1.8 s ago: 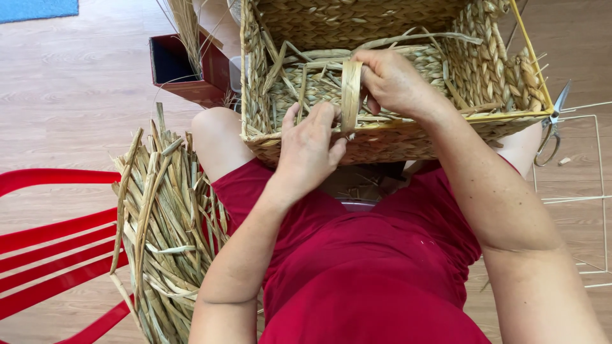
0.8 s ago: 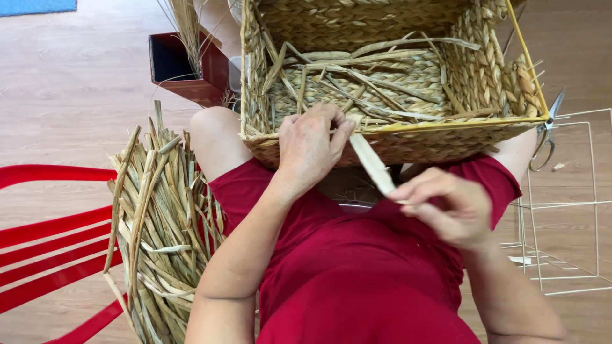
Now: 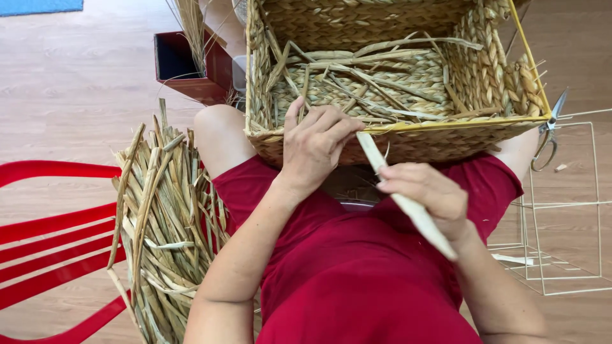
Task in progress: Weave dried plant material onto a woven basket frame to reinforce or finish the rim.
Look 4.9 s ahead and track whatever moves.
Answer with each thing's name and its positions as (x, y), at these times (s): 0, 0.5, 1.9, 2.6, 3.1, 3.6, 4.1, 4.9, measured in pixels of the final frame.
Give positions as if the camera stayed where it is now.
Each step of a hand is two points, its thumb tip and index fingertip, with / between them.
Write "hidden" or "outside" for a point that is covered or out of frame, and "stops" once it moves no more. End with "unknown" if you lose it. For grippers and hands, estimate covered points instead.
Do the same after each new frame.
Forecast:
short flat dried plant strip: (402, 196) (373, 52) (366, 92) (362, 110) (382, 161) (405, 180) (387, 65) (372, 59)
left hand: (351, 132)/(359, 125) (358, 121)/(351, 119) (356, 131)/(347, 113) (355, 117)/(349, 119) (360, 117)/(346, 124) (369, 126)/(363, 122) (368, 134)/(359, 125) (366, 123)/(360, 119)
right hand: (390, 194)/(386, 182) (379, 45)/outside (375, 82)/(364, 83) (372, 147)/(376, 141) (379, 159)/(369, 147) (398, 188)/(394, 179) (388, 60)/(395, 39) (382, 83)/(357, 76)

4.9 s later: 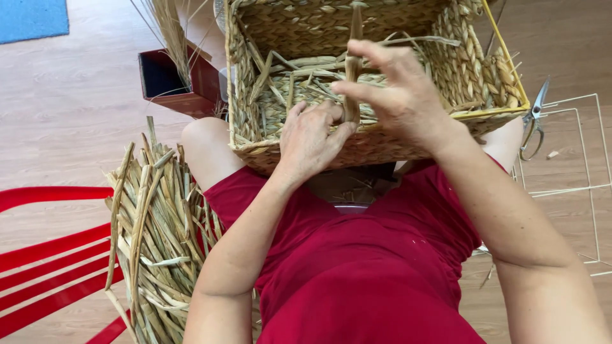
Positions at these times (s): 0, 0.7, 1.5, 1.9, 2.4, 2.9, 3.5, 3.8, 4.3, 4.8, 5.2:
short flat dried plant strip: (353, 65) (354, 98) (351, 115) (349, 118) (381, 155) (392, 177) (363, 86) (361, 81) (372, 86) (370, 102) (370, 108)
left hand: (352, 127)/(347, 123) (352, 142)/(344, 122) (352, 132)/(345, 123) (343, 127)/(339, 124) (354, 132)/(340, 124) (360, 149)/(360, 130) (357, 129)/(353, 122) (356, 123)/(346, 120) (362, 111)/(353, 116) (368, 136)/(363, 118) (367, 141)/(357, 118)
right hand: (365, 87)/(339, 83) (358, 86)/(347, 84) (366, 115)/(354, 101) (359, 153)/(358, 145) (404, 168)/(406, 165) (417, 191)/(418, 189) (368, 135)/(372, 119) (368, 134)/(372, 128) (384, 95)/(363, 79) (380, 94)/(369, 89) (380, 103)/(368, 99)

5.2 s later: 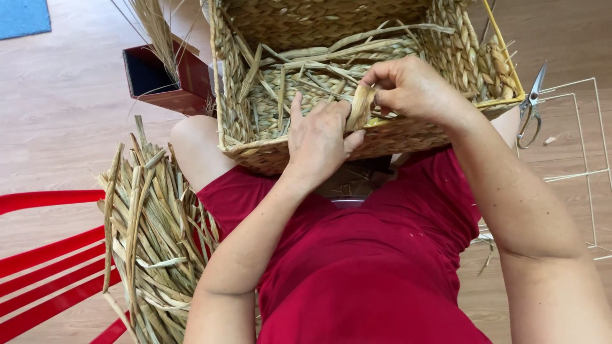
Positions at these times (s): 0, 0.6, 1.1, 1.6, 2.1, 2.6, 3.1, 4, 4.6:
short flat dried plant strip: (361, 103) (361, 108) (364, 104) (360, 105) (362, 122) (386, 145) (390, 150) (408, 134) (373, 96)
left hand: (360, 137)/(349, 115) (359, 138)/(348, 111) (362, 123)/(354, 122) (360, 119)/(349, 123) (361, 123)/(343, 125) (365, 139)/(360, 122) (359, 140)/(363, 125) (359, 133)/(364, 125) (368, 118)/(362, 120)
right hand: (372, 98)/(360, 94) (373, 113)/(359, 103) (371, 118)/(359, 109) (380, 111)/(380, 89) (373, 142)/(378, 141) (407, 152)/(419, 156) (419, 167)/(432, 165) (389, 120)/(387, 116) (382, 96)/(366, 87)

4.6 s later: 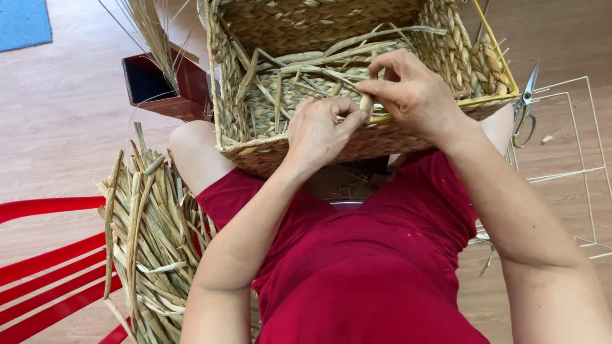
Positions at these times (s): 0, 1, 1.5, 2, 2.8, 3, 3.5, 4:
short flat dried plant strip: (368, 96) (369, 114) (369, 115) (369, 114) (377, 140) (381, 142) (374, 103) (374, 116)
left hand: (363, 117)/(358, 119) (378, 134)/(368, 116) (374, 135)/(359, 109) (364, 122)/(357, 123) (365, 122)/(352, 124) (366, 132)/(360, 119) (373, 120)/(365, 123) (376, 129)/(366, 123)
right hand: (377, 95)/(361, 86) (378, 105)/(375, 98) (380, 108)/(375, 103) (384, 117)/(380, 104) (384, 154)/(389, 157) (389, 158)/(397, 162) (381, 80)/(385, 79) (383, 108)/(375, 97)

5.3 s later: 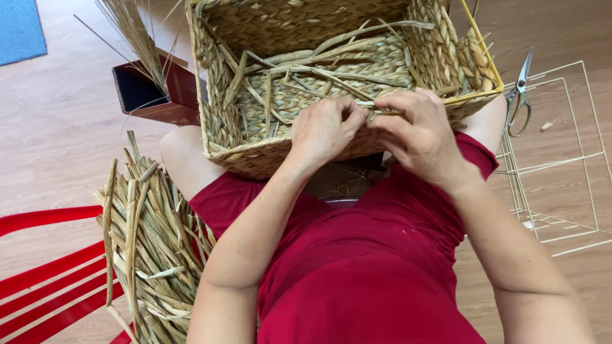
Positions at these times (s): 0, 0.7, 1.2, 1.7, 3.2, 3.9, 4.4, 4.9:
rectangular woven basket: (338, 67) (340, 69) (335, 65) (337, 72) (332, 76) (332, 76) (332, 76) (326, 73)
short flat dried plant strip: (371, 117) (371, 117) (373, 106) hidden (375, 128) (375, 128) (375, 128) (370, 124)
long dried plant strip: (245, 53) (245, 53) (245, 53) (250, 63) (343, 138) (481, 152) hidden hidden
left hand: (365, 111)/(354, 119) (374, 124)/(371, 116) (368, 98)/(361, 98) (246, 87)/(242, 73) (352, 260)/(342, 255) (302, 240)/(301, 244) (311, 199)/(316, 188) (360, 125)/(363, 110)
right hand: (377, 136)/(377, 122) (378, 112)/(381, 109) (375, 111)/(378, 102) (374, 100)/(381, 106) (354, 135)/(325, 129) (599, 77)/(568, 55) unknown

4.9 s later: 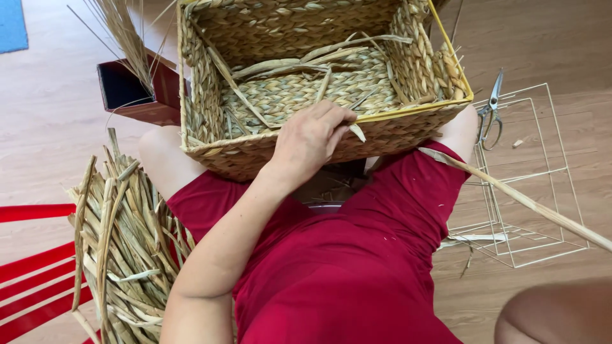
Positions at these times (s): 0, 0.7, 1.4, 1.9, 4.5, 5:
short flat dried plant strip: (357, 132) (356, 138) (355, 126) (355, 118) hidden hidden
long dried plant strip: hidden (481, 178) (539, 124) (552, 137) (370, 12) (396, 22)
left hand: (347, 132)/(349, 118) (342, 133)/(345, 122) (348, 133)/(346, 125) (352, 126)/(346, 125) (358, 119)/(353, 119) (359, 118)/(353, 120)

